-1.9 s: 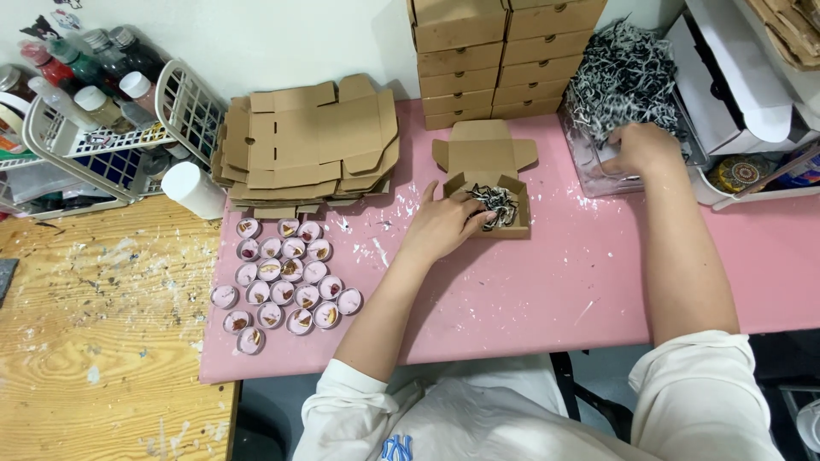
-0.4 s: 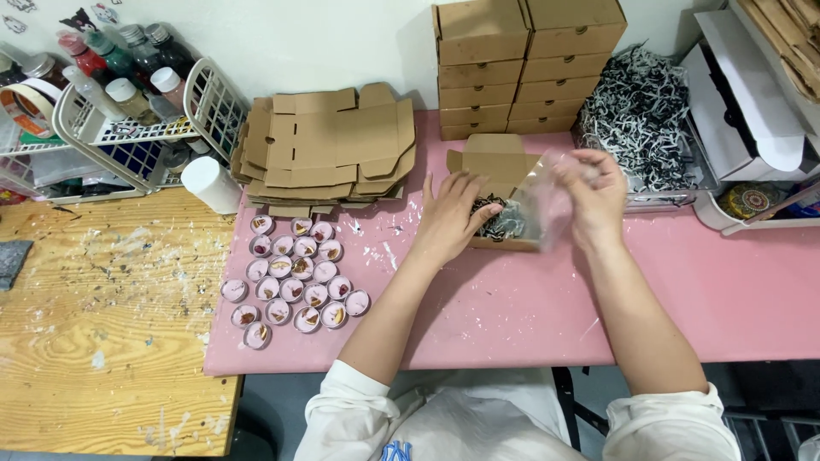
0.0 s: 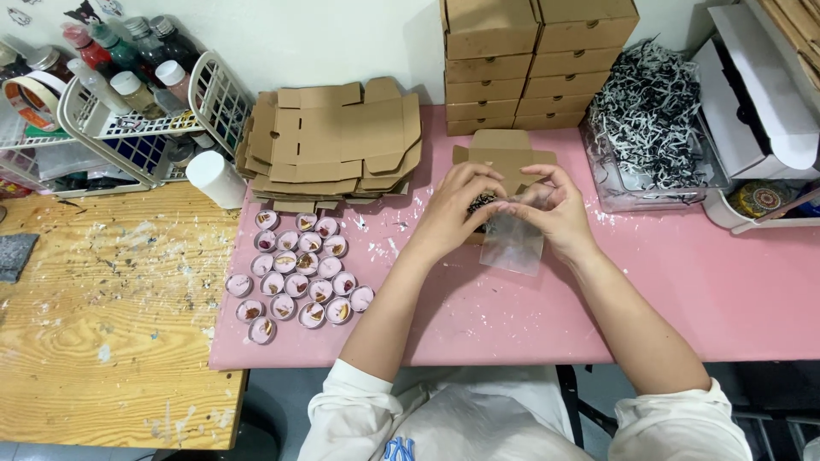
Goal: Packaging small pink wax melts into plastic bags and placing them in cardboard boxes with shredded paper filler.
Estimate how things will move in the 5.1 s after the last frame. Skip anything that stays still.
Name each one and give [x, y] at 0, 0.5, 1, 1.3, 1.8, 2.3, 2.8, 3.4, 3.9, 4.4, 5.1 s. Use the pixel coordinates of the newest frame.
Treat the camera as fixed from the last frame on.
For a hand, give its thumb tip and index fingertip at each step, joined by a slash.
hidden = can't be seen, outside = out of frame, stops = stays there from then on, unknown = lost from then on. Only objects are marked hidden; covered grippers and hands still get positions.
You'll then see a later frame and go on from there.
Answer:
small clear plastic bag: [515, 237] [510, 248] [489, 226] [488, 229] [490, 229] [502, 232] [485, 196] [393, 167] [383, 170] [408, 202] [463, 271]
small round pink wax melt: [363, 298] [363, 298] [363, 298] [363, 298] [363, 298] [363, 298] [363, 298] [363, 298] [361, 293] [452, 221] [466, 213]
left hand: [502, 208]/[501, 192] [491, 219]/[500, 197] [488, 210]/[486, 187] [491, 213]/[488, 200] [490, 213]/[490, 205] [495, 224]/[496, 214] [453, 181]/[452, 179] [367, 166]/[365, 164] [359, 172]/[355, 168] [371, 185]/[374, 186] [450, 248]/[452, 244]
right hand: [512, 206]/[524, 171] [509, 216]/[515, 181] [518, 208]/[515, 194] [514, 216]/[510, 206] [511, 229]/[507, 218] [515, 225]/[510, 210] [506, 229]/[504, 227] [477, 223]/[485, 218] [368, 317]/[361, 284] [459, 241]/[452, 208] [479, 222]/[469, 197]

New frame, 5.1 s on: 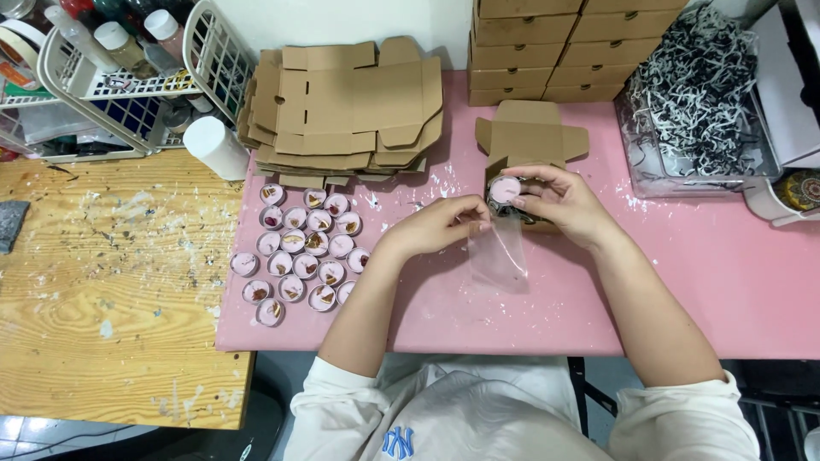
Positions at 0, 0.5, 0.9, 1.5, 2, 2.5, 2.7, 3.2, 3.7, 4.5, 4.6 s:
brown cardboard box: [529, 192] [529, 192] [529, 192] [529, 192] [529, 192] [521, 197] [521, 196] [520, 194] [522, 194] [513, 193] [512, 192]
small clear plastic bag: [497, 252] [493, 251] [490, 254] [498, 238] [502, 204] [539, 168] [524, 187] [512, 200] [516, 199] [509, 203] [507, 201]
small round pink wax melt: [505, 190] [494, 205] [492, 228] [500, 228] [500, 209] [553, 178] [535, 191] [523, 205] stops
left hand: [485, 227]/[486, 223] [482, 221]/[483, 212] [481, 218]/[484, 204] [495, 222]/[486, 205] [487, 192]/[475, 183] [505, 226]/[484, 168] [507, 237]/[480, 165] [507, 233]/[472, 163] [506, 234]/[469, 166] [498, 236]/[474, 169] [499, 235]/[471, 169]
right hand: [518, 200]/[507, 172] [509, 212]/[497, 187] [506, 218]/[488, 210] [509, 212]/[505, 206] [518, 214]/[509, 194] [568, 167]/[578, 136] [545, 180]/[548, 152] [525, 190]/[519, 175] [566, 161]/[575, 151] [549, 174]/[549, 169] [547, 171]/[553, 158]

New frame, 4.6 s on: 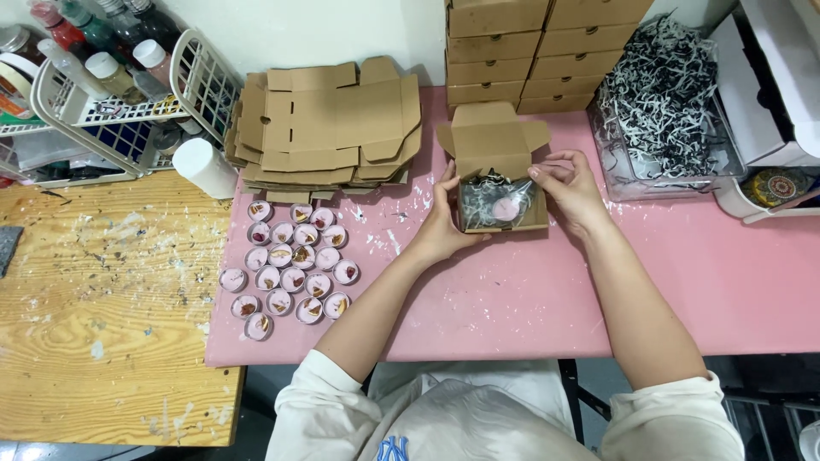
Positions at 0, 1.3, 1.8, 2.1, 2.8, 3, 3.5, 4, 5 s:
brown cardboard box: [501, 195] [491, 186] [491, 186] [491, 185] [490, 186] [489, 187] [488, 172] [504, 151] outside
small round pink wax melt: [506, 209] [491, 193] hidden hidden hidden hidden hidden hidden hidden
left hand: [489, 236]/[459, 173] [474, 216]/[443, 165] [476, 216]/[443, 162] [473, 202]/[447, 160] [458, 192]/[455, 171] [458, 196]/[444, 167] [457, 191]/[439, 159] [472, 196]/[452, 151] outside
right hand: [533, 172]/[538, 160] [505, 218]/[529, 148] [520, 185]/[524, 159] [515, 195]/[514, 163] [520, 180]/[513, 171] [515, 189]/[515, 166] [520, 175]/[524, 145] [549, 144]/[543, 149] outside

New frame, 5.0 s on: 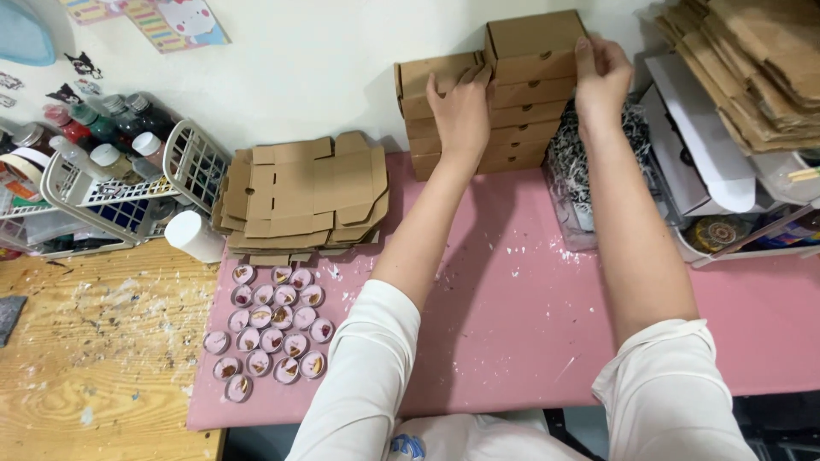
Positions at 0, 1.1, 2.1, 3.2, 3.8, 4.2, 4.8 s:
brown cardboard box: [536, 46] [523, 85] stops
foldable brown cardboard box blank: [311, 187] [320, 186] [402, 211] [470, 267] [461, 262] [457, 265] [452, 256]
left hand: [489, 79]/[487, 66] [360, 217]/[357, 207] [441, 255]/[440, 237] [446, 336]/[437, 232] [447, 274]/[434, 238] [442, 277]/[432, 236] [438, 276]/[430, 241]
right hand: [582, 44]/[582, 40] [384, 271]/[366, 231] [462, 228]/[447, 228] [499, 246]/[499, 233] [518, 270]/[505, 214] [497, 287]/[487, 234] [499, 266]/[493, 227]

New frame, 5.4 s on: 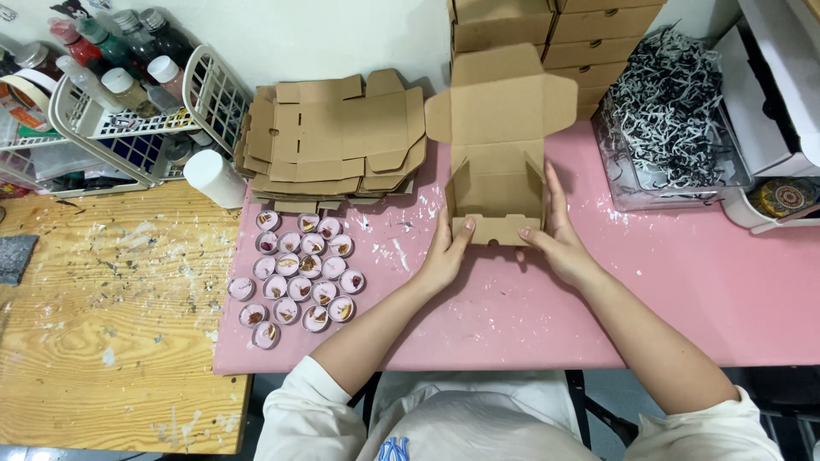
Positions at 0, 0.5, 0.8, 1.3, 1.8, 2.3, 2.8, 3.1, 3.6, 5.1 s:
foldable brown cardboard box blank: [497, 192] [494, 203] [495, 206] [495, 207] [497, 235] [499, 227] [509, 197] [508, 182] [504, 188] [512, 195]
left hand: [470, 223]/[451, 195] [469, 225]/[460, 199] [468, 227]/[461, 198] [473, 218]/[448, 182] [457, 210]/[453, 198] [463, 202]/[472, 198] [477, 162]/[472, 173] [477, 152]/[468, 162] [465, 151]/[450, 140] [629, 143]/[638, 125]
right hand: [523, 234]/[549, 165] [511, 222]/[512, 204] [512, 226]/[512, 214] [512, 216]/[535, 178] [520, 206]/[535, 186] [532, 194]/[516, 194] [544, 176]/[545, 172] [538, 186]/[548, 158] [565, 183]/[567, 156] [641, 165]/[657, 115]

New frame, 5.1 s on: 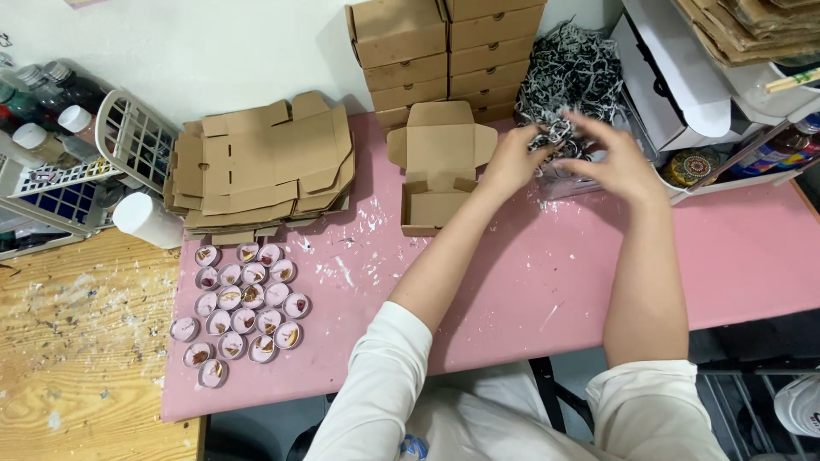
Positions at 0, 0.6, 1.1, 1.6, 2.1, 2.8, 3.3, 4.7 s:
clump of black and white shredded paper: [559, 136] [433, 145] [430, 157] [434, 180] [449, 195] [437, 212] [442, 219] [458, 221]
left hand: [546, 147]/[551, 130] [430, 147]/[430, 144] [423, 160]/[427, 153] [428, 186]/[425, 179] [446, 207]/[446, 194] [419, 196]/[428, 180] [431, 202]/[438, 194] [449, 226]/[445, 200]
right hand: [556, 167]/[562, 120] [589, 148]/[613, 94] [518, 164]/[508, 158] [638, 123]/[632, 114] [456, 224]/[459, 161] [460, 217]/[444, 201] [464, 213]/[444, 202] [578, 156]/[599, 117]

